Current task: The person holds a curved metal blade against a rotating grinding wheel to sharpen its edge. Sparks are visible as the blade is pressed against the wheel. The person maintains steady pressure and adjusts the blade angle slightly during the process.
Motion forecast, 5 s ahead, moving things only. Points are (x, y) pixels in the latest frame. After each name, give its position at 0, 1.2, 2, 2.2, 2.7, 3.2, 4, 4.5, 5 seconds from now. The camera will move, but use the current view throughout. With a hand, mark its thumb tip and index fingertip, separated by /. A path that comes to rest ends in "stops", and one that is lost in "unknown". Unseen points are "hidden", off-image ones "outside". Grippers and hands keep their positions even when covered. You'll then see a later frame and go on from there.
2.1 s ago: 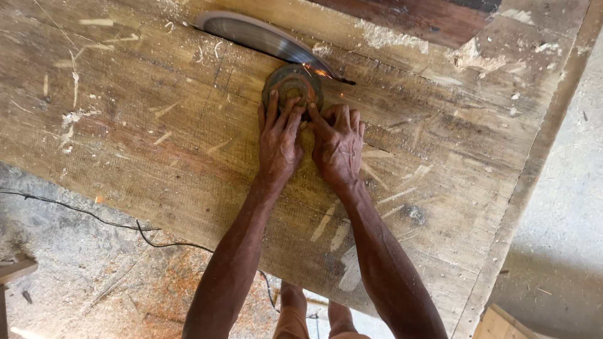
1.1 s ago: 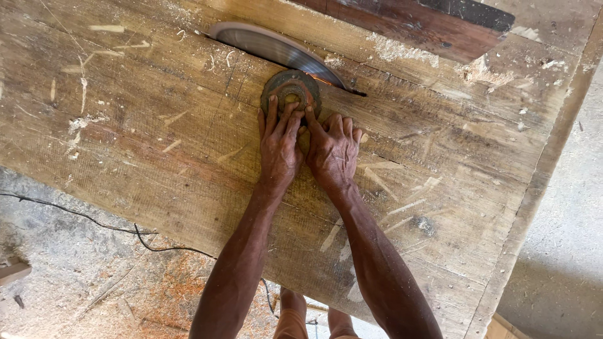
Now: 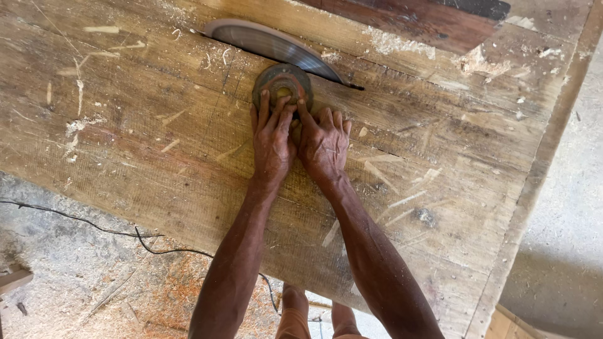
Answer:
round grey grinding disc: (283, 92) (313, 103) (301, 98) (299, 99) (304, 99) (292, 95) (306, 101) (293, 95) (282, 90)
left hand: (295, 118)/(295, 102) (319, 131)/(322, 115) (312, 124)/(312, 109) (309, 124)/(311, 110) (315, 126)/(314, 110) (304, 120)/(302, 105) (316, 127)/(317, 112) (303, 120)/(303, 107) (295, 115)/(294, 102)
right hand: (298, 121)/(304, 100) (329, 136)/(334, 114) (318, 128)/(322, 108) (318, 129)/(321, 109) (319, 129)/(324, 106) (310, 124)/(313, 103) (322, 130)/(326, 110) (309, 126)/(313, 106) (298, 123)/(303, 100)

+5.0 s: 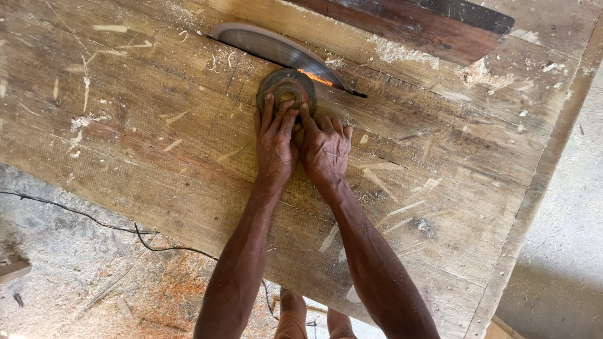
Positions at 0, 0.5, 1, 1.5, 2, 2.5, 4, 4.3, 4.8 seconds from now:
round grey grinding disc: (286, 96) (276, 92) (295, 100) (308, 105) (323, 113) (315, 109) (315, 109) (309, 106) (298, 102)
left hand: (299, 121)/(298, 107) (288, 116)/(287, 102) (308, 123)/(307, 108) (321, 130)/(319, 116) (329, 141)/(331, 127) (324, 134)/(324, 121) (325, 133)/(326, 119) (316, 131)/(319, 118) (309, 127)/(308, 114)
right hand: (301, 128)/(307, 106) (289, 120)/(296, 100) (307, 130)/(315, 111) (322, 134)/(328, 114) (336, 144)/(342, 124) (328, 141)/(334, 119) (329, 139)/(335, 118) (323, 137)/(328, 116) (312, 136)/(318, 111)

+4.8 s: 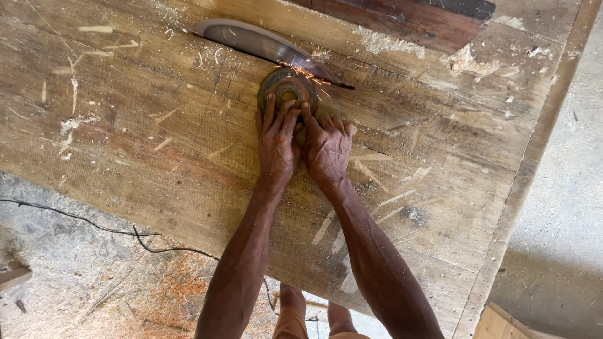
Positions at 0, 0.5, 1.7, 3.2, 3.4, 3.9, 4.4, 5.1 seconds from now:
round grey grinding disc: (287, 96) (280, 92) (287, 96) (311, 105) (310, 107) (300, 100) (310, 104) (294, 98)
left hand: (300, 120)/(298, 108) (290, 119)/(290, 106) (298, 120)/(297, 105) (317, 131)/(319, 117) (313, 134)/(318, 116) (309, 127)/(310, 112) (313, 133)/(318, 118) (301, 125)/(305, 111)
right hand: (303, 129)/(308, 104) (297, 125)/(300, 101) (304, 125)/(307, 104) (322, 135)/(329, 113) (324, 137)/(329, 114) (319, 131)/(321, 106) (322, 137)/(329, 112) (306, 128)/(314, 106)

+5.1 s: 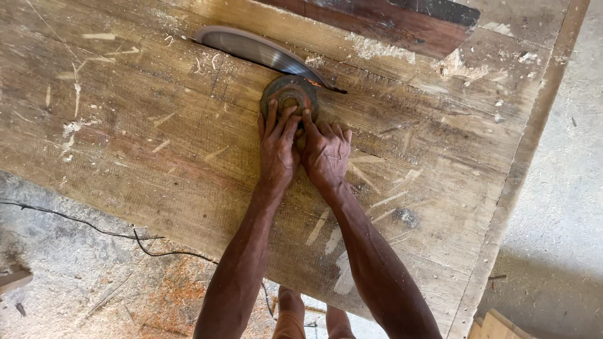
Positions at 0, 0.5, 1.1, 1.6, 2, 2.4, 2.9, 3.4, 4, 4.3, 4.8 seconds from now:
round grey grinding disc: (289, 103) (277, 98) (266, 94) (289, 103) (300, 106) (307, 110) (293, 104) (349, 217) (398, 248) (410, 245) (406, 219)
left hand: (296, 128)/(300, 115) (287, 121)/(288, 107) (279, 113)/(278, 100) (299, 127)/(299, 113) (308, 133)/(309, 120) (313, 136)/(315, 123) (301, 133)/(303, 113) (354, 256)/(360, 229) (404, 277)/(404, 258) (417, 268)/(418, 250) (421, 242)/(420, 227)
right hand: (301, 131)/(309, 111) (291, 131)/(297, 107) (279, 120)/(286, 100) (303, 134)/(308, 112) (315, 141)/(320, 118) (319, 145)/(327, 122) (310, 139)/(312, 113) (427, 255)/(426, 240) outside outside (584, 298)/(575, 286)

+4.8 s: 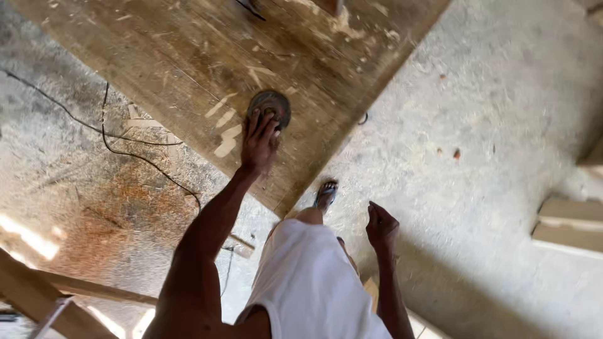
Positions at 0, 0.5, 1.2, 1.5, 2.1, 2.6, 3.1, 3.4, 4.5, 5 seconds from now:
round grey grinding disc: (269, 110) (235, 63) (232, 27) stops
left hand: (276, 131)/(277, 119) (251, 70)/(247, 55) (246, 41)/(245, 26) (247, 42)/(246, 28) (245, 40)/(245, 26) stops
right hand: (372, 202)/(372, 197) (311, 109)/(311, 111) (307, 117)/(305, 105) (311, 115)/(307, 106) stops

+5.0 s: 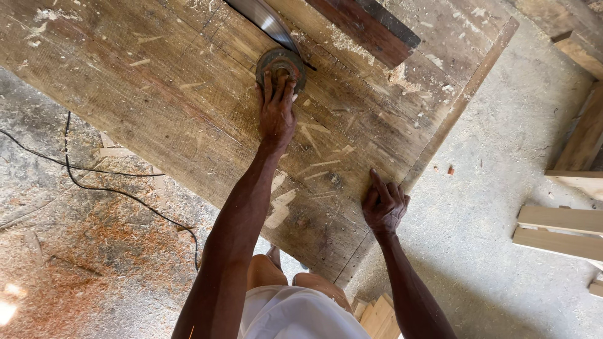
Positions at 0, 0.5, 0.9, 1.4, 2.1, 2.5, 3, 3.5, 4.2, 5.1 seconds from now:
round grey grinding disc: (281, 73) (281, 73) (283, 74) (282, 75) (284, 75) (280, 73) (275, 68) (270, 63) (258, 55) (249, 48)
left hand: (291, 94)/(295, 73) (290, 94)/(295, 76) (292, 94)/(297, 76) (291, 96)/(297, 78) (291, 98)/(296, 79) (288, 98)/(293, 78) (282, 94)/(288, 70) (278, 87)/(284, 66) (266, 77)/(272, 53) (261, 68)/(262, 43)

